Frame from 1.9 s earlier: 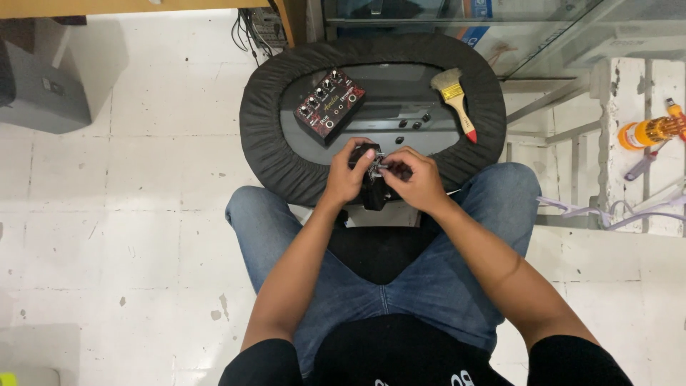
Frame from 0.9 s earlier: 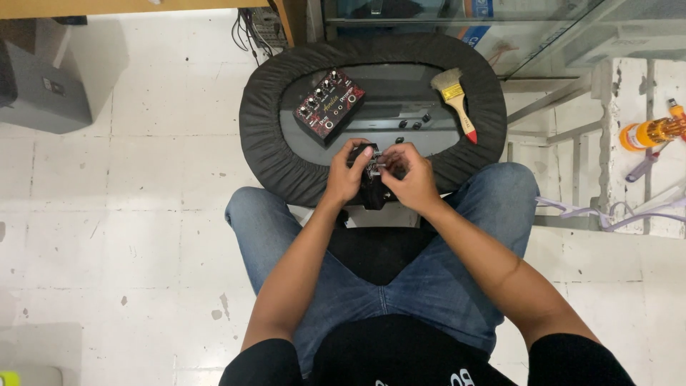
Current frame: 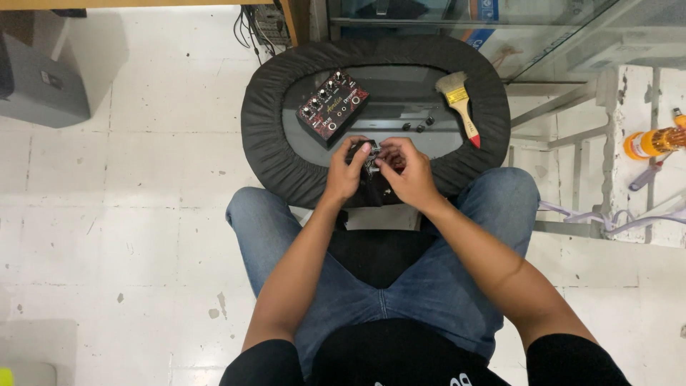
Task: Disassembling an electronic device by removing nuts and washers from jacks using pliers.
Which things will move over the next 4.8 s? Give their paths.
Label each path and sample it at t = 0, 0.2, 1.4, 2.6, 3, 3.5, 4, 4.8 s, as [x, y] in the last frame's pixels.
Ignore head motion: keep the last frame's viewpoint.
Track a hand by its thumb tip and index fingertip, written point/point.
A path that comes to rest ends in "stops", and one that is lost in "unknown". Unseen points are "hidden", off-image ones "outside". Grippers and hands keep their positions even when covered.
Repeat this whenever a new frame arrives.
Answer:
small black effects pedal: [372, 174] [370, 171] [365, 167] [363, 167] [362, 167] [362, 166] [343, 158] [348, 160]
small metal nut: hidden hidden hidden hidden hidden [371, 152] [412, 129] [424, 127]
left hand: [368, 144]/[369, 138] [361, 138]/[362, 134] [339, 132]/[361, 133] [335, 131]/[359, 132] [334, 131]/[360, 133] [332, 130]/[358, 132] [296, 125]/[332, 125] [304, 125]/[345, 128]
right hand: [378, 161]/[382, 144] [373, 156]/[381, 129] [370, 154]/[374, 138] [369, 157]/[371, 129] [370, 159]/[369, 131] [373, 157]/[374, 131] [415, 129]/[420, 107] [425, 128]/[429, 117]

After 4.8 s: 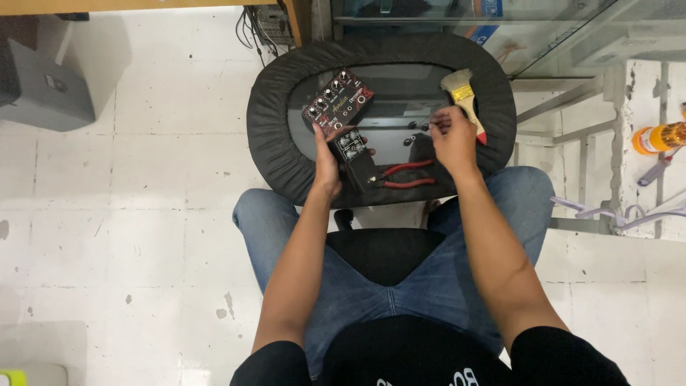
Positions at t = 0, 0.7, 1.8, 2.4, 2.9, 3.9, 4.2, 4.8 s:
small black effects pedal: [356, 160] [368, 167] stops
small metal nut: [431, 125] hidden [415, 138] stops
left hand: [311, 125]/[353, 127] [331, 126]/[367, 124] stops
right hand: [432, 126]/[436, 115] [379, 160]/[388, 141] [368, 166]/[372, 158] [370, 166]/[378, 164] [370, 164]/[375, 167] [370, 164]/[375, 155] [370, 165]/[374, 160] [369, 166]/[375, 154]

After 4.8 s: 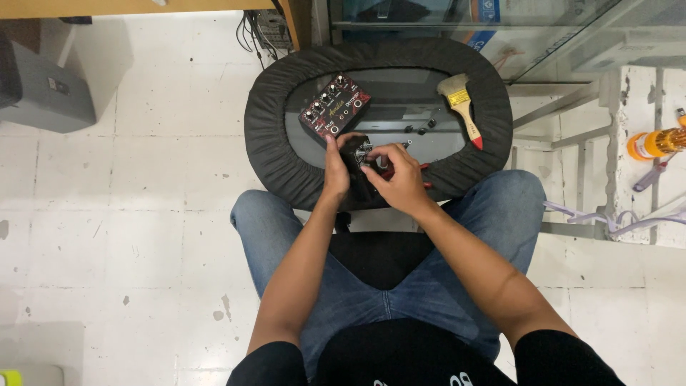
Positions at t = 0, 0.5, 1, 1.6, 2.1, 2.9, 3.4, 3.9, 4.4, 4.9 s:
small metal nut: hidden hidden hidden hidden hidden [365, 166] [403, 149] [414, 148] hidden hidden
left hand: [327, 134]/[363, 132] [328, 134]/[363, 132] [326, 133]/[365, 131] [327, 134]/[363, 133] [327, 134]/[363, 133] [329, 133]/[365, 133] [322, 132]/[360, 131] [320, 131]/[363, 131] [332, 130]/[370, 133] [342, 137]/[373, 138]
right hand: [364, 169]/[370, 158] [364, 165]/[367, 156] [363, 166]/[366, 156] [363, 167]/[366, 157] [362, 168]/[365, 159] [364, 167]/[370, 165] [401, 147]/[409, 139] [414, 154]/[421, 143] [384, 151]/[384, 141] [378, 157]/[379, 149]

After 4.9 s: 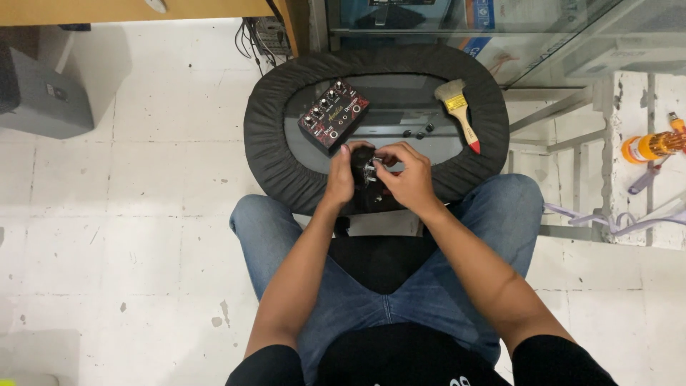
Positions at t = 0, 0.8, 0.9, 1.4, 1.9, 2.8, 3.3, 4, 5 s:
small black effects pedal: [369, 180] [367, 182] [366, 182] [367, 181] [367, 181] [367, 182] [367, 180] [364, 175] [354, 171]
small metal nut: hidden hidden hidden hidden hidden hidden [376, 161] [395, 149] [407, 161]
left hand: [341, 143]/[372, 144] [337, 140]/[371, 143] [337, 140]/[372, 144] [339, 141]/[373, 145] [337, 141]/[373, 145] [337, 140]/[372, 144] [338, 140]/[374, 144] [333, 139]/[368, 142] [314, 138]/[358, 134]
right hand: [376, 162]/[377, 154] [375, 167]/[381, 157] [376, 164]/[381, 155] [378, 165]/[378, 157] [376, 166]/[378, 151] [375, 164]/[374, 153] [375, 163]/[376, 153] [392, 151]/[399, 137] [408, 165]/[418, 156]

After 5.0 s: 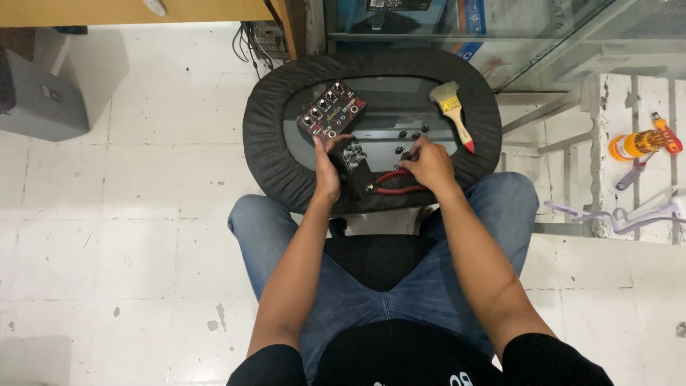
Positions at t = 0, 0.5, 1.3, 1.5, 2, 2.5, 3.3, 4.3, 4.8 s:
small black effects pedal: [353, 168] [354, 170] [360, 172] stops
small metal nut: [404, 160] [411, 152] stops
left hand: [314, 136]/[356, 132] [317, 137]/[358, 134] [326, 137]/[363, 137] [329, 140]/[364, 139] stops
right hand: [404, 164]/[414, 155] [411, 155]/[422, 150] [397, 140]/[400, 135] [365, 164]/[367, 152] [368, 168]/[371, 150] [367, 166]/[368, 154] [366, 166]/[369, 152] [366, 165]/[363, 154] [366, 166]/[363, 154]

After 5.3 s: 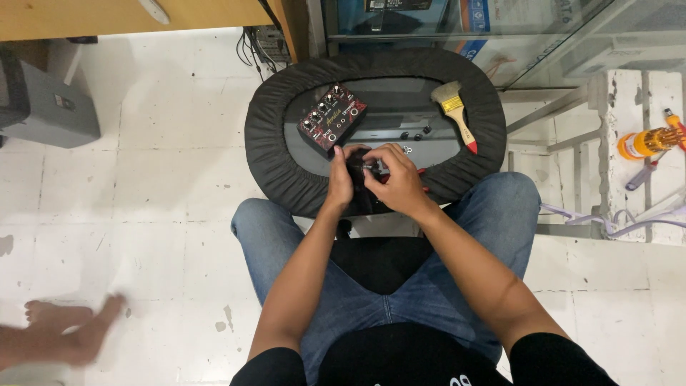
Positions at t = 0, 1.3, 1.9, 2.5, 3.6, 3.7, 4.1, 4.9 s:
small black effects pedal: [362, 179] [359, 174] [358, 169] [367, 163] [383, 146] [397, 132] [446, 112] [442, 112]
small metal nut: [367, 166] [421, 149] stops
left hand: [335, 145]/[369, 145] [318, 138]/[360, 139] [314, 138]/[356, 134] [325, 151]/[348, 134] [314, 144]/[351, 132] [318, 143]/[352, 132] [342, 140]/[363, 154] [375, 117]/[400, 131]
right hand: [364, 170]/[365, 159] [421, 150]/[432, 141] [366, 179]/[365, 167] [377, 173]/[375, 155] [381, 157]/[393, 140] [395, 152]/[412, 132] [434, 131]/[461, 116] [432, 131]/[458, 115]

